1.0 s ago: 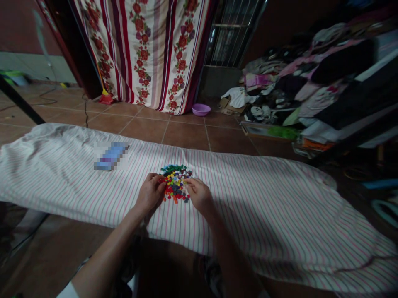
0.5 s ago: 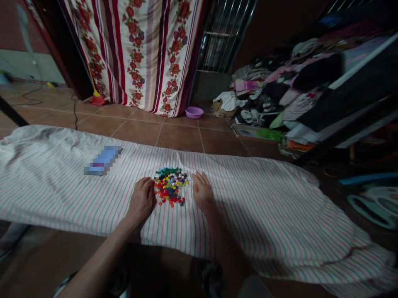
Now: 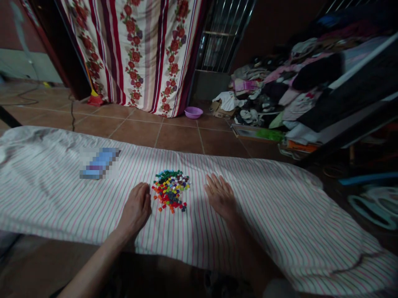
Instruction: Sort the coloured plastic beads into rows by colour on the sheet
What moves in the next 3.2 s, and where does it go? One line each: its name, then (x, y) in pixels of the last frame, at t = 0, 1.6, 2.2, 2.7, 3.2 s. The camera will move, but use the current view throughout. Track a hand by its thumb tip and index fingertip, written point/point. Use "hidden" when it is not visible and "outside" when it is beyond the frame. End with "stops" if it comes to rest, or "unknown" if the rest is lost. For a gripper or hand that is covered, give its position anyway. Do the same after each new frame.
left hand: (149, 195)/(151, 185) (241, 283)/(249, 262) (246, 294)/(254, 271) (246, 286)/(245, 271) (238, 297)/(239, 279)
right hand: (207, 187)/(207, 177) (265, 203)/(261, 195) (289, 232)/(285, 223) (253, 187)/(248, 180) (291, 199)/(287, 196)

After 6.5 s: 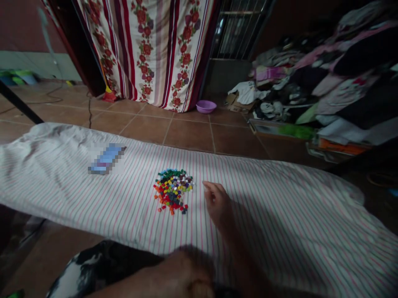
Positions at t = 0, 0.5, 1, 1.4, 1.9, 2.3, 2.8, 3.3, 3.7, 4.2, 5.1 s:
right hand: (208, 189)/(201, 183) (196, 185)/(187, 178) (185, 181)/(176, 178) (195, 179)/(186, 168) (188, 185)/(178, 172) (189, 178)/(180, 169) (184, 179)/(174, 167) (183, 181)/(173, 174) (191, 201)/(189, 183) (182, 201)/(179, 181) (174, 177)/(167, 169)

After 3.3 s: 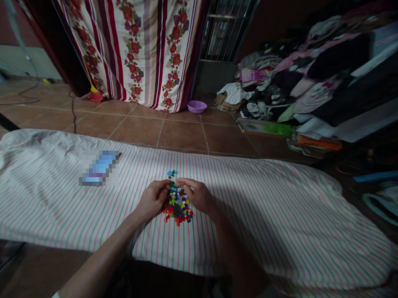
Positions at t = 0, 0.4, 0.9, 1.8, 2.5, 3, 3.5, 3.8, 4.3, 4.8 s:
left hand: (164, 190)/(171, 182) (169, 224)/(168, 195) (173, 215)/(174, 188) (167, 185)/(171, 174) (166, 185)/(169, 170) (171, 188)/(172, 169) (168, 207)/(174, 189) (166, 213)/(163, 185) (171, 195)/(169, 175) (161, 183)/(169, 178)
right hand: (186, 186)/(175, 180) (195, 206)/(192, 188) (186, 208)/(182, 186) (177, 183)/(168, 175) (186, 179)/(178, 171) (182, 184)/(172, 174) (189, 184)/(182, 180) (194, 185)/(188, 181) (183, 187)/(173, 179) (183, 189)/(173, 182)

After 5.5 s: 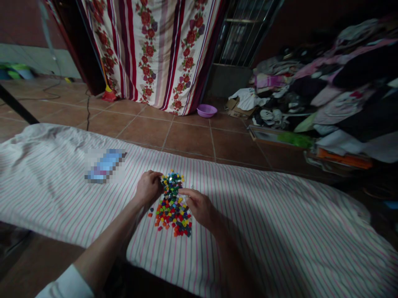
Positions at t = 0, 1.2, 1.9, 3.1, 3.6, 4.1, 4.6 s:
left hand: (155, 178)/(162, 176) (174, 219)/(180, 203) (172, 222)/(176, 195) (160, 191)/(166, 181) (159, 186)/(158, 178) (165, 187)/(166, 178) (166, 197)/(170, 189)
right hand: (188, 199)/(178, 193) (189, 207)/(186, 195) (181, 212)/(178, 194) (173, 192)/(165, 183) (193, 188)/(185, 181) (183, 192)/(174, 181) (176, 199)/(170, 191)

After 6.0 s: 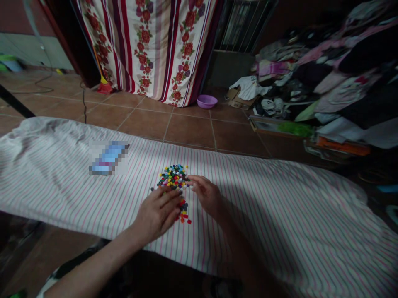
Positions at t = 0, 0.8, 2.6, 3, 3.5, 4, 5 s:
right hand: (194, 183)/(187, 178) (198, 181)/(192, 180) (197, 182)/(194, 180) (198, 182)/(193, 180) (194, 185)/(186, 181) (187, 188)/(175, 185) (199, 179)/(190, 176)

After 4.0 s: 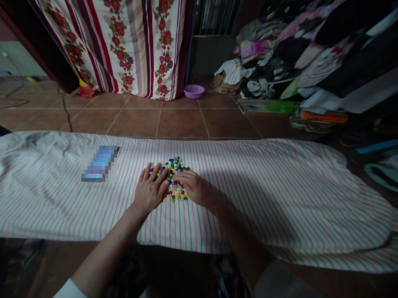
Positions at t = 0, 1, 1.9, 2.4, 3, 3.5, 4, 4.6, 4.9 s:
left hand: (166, 183)/(167, 170) (176, 207)/(180, 188) (173, 172)/(170, 160) (196, 176)/(191, 162) (189, 199)/(190, 182) (174, 187)/(173, 171) (180, 169)/(177, 159) (203, 181)/(199, 166) (209, 196)/(204, 177)
right hand: (183, 181)/(171, 180) (193, 170)/(185, 169) (188, 177)/(180, 165) (205, 171)/(199, 163) (198, 171)/(192, 166) (195, 169)/(188, 165) (204, 169)/(197, 164) (208, 169)/(201, 164) (208, 168)/(201, 165)

